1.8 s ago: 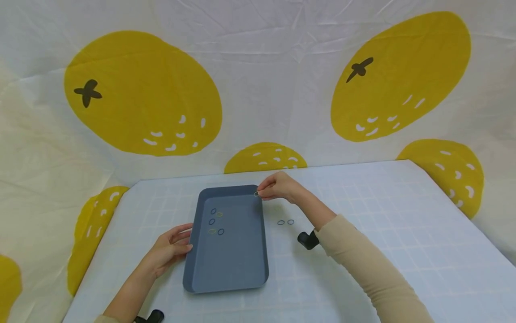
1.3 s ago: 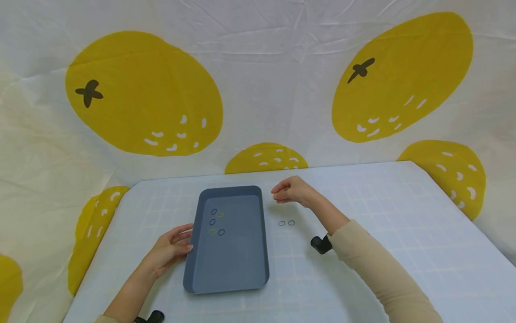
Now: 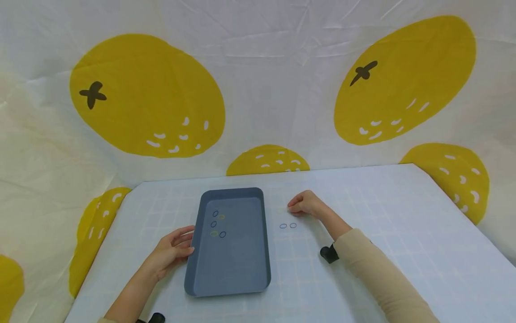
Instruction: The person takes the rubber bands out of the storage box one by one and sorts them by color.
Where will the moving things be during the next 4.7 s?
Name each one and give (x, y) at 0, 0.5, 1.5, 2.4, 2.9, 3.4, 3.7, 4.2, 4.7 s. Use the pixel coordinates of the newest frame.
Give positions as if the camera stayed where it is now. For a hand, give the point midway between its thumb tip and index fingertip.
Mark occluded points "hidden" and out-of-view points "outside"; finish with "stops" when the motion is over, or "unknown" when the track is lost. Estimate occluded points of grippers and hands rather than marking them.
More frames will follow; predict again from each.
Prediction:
blue rubber band: (222, 234) (222, 234) (222, 234) (222, 234) (222, 234) (222, 235) (222, 236) (222, 227) (224, 219)
right hand: (289, 210) (291, 208) (262, 193) (226, 214) (217, 231) (222, 238) (222, 240) (224, 230) (222, 217)

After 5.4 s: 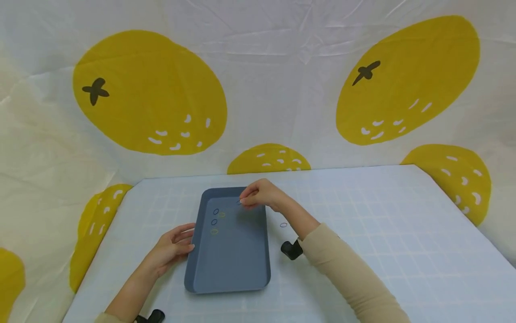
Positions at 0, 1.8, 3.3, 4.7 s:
blue rubber band: (241, 204) (290, 196) (298, 209) (303, 224)
right hand: (240, 202) (292, 196) (299, 208) (303, 224)

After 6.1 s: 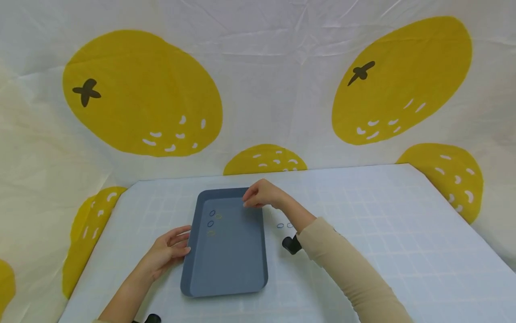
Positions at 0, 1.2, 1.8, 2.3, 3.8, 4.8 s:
yellow rubber band: (210, 233) (210, 233) (209, 234) (215, 228) (244, 203) (281, 201)
right hand: (243, 204) (208, 237) (210, 236) (216, 229) (245, 204) (282, 201)

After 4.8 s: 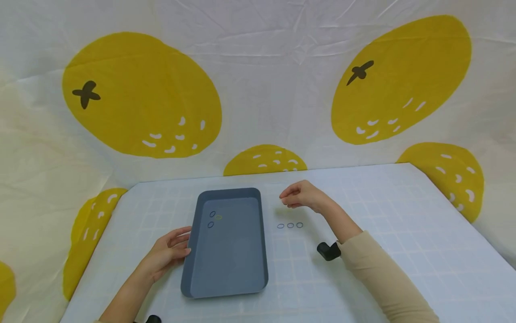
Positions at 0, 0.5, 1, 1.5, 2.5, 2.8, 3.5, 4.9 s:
yellow rubber band: (281, 201) (292, 204) (295, 209) stops
right hand: (281, 201) (294, 204) (296, 209) (295, 208) (287, 198) (278, 193) (249, 192) (209, 225)

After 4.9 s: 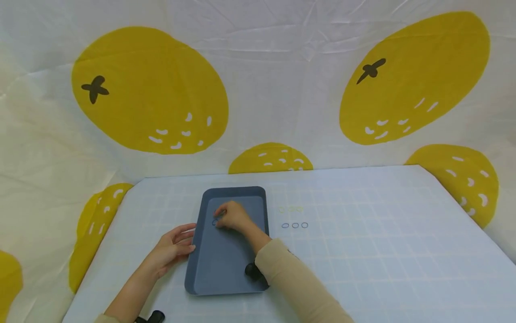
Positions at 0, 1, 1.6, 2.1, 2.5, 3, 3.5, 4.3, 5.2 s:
blue rubber band: (214, 223) (214, 225) (215, 225) (222, 218) (229, 215) (251, 203) (276, 200) (304, 209) (312, 221)
right hand: (213, 223) (213, 228) (213, 225) (221, 217) (228, 213) (251, 202) (276, 200) (305, 209) (314, 221)

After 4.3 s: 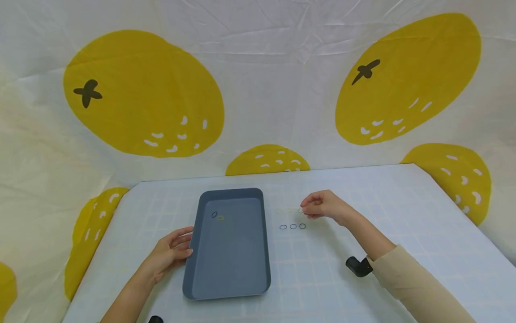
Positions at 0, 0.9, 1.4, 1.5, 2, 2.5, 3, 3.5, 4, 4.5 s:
blue rubber band: (302, 210) (310, 222) stops
right hand: (303, 210) (312, 222) (311, 225) (311, 225) (310, 213) (294, 201) (271, 195) (246, 197) (227, 204) (212, 212)

